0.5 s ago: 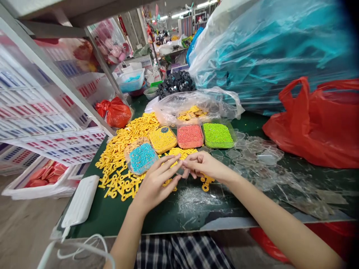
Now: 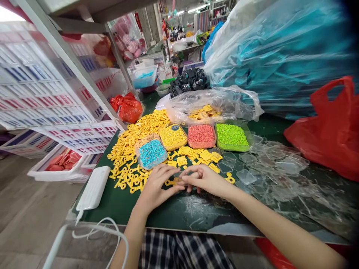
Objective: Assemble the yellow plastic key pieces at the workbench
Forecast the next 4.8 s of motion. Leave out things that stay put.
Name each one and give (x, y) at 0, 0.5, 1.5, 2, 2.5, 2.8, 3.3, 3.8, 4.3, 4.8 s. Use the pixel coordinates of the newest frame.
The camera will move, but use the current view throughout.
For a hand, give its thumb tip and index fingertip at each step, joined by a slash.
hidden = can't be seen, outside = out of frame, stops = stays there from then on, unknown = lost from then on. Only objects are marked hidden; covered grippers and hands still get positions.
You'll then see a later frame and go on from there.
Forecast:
yellow plastic key piece with beads: (177, 182) (178, 183) (178, 183) (180, 184) (175, 179) (172, 175) (169, 178) (172, 182) (169, 184) (169, 183)
small clear plastic cover: (184, 176) (179, 183) (179, 183) (181, 185) (175, 179) (173, 176) (169, 178) (172, 182) stops
left hand: (183, 188)/(181, 171) (179, 191)/(181, 176) (177, 188)/(180, 177) (180, 198)/(178, 181) (178, 191)/(172, 176) (174, 186)/(168, 174) (171, 184)/(165, 170) (172, 188)/(168, 175) (169, 192)/(167, 177) (166, 190)/(167, 177)
right hand: (179, 179)/(180, 181) (184, 189)/(183, 179) stops

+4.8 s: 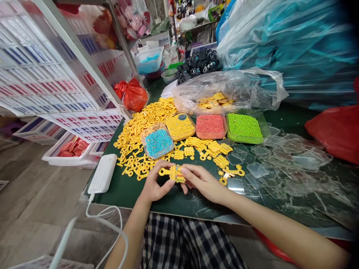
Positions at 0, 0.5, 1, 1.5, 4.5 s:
left hand: (174, 180)/(174, 167) (172, 176)/(173, 168) (172, 175)/(173, 166) (170, 172)/(175, 166) (185, 236)/(197, 246)
right hand: (179, 169)/(181, 183) (176, 170)/(181, 182) (179, 166)/(177, 181) (177, 167)/(180, 184) (183, 173)/(186, 175)

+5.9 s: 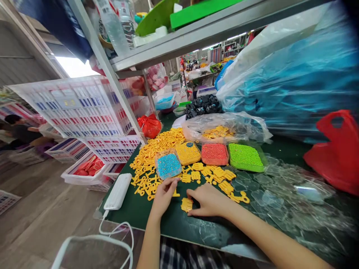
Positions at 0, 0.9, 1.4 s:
left hand: (177, 180)/(180, 179) (185, 193)/(185, 196) (177, 160)/(175, 159)

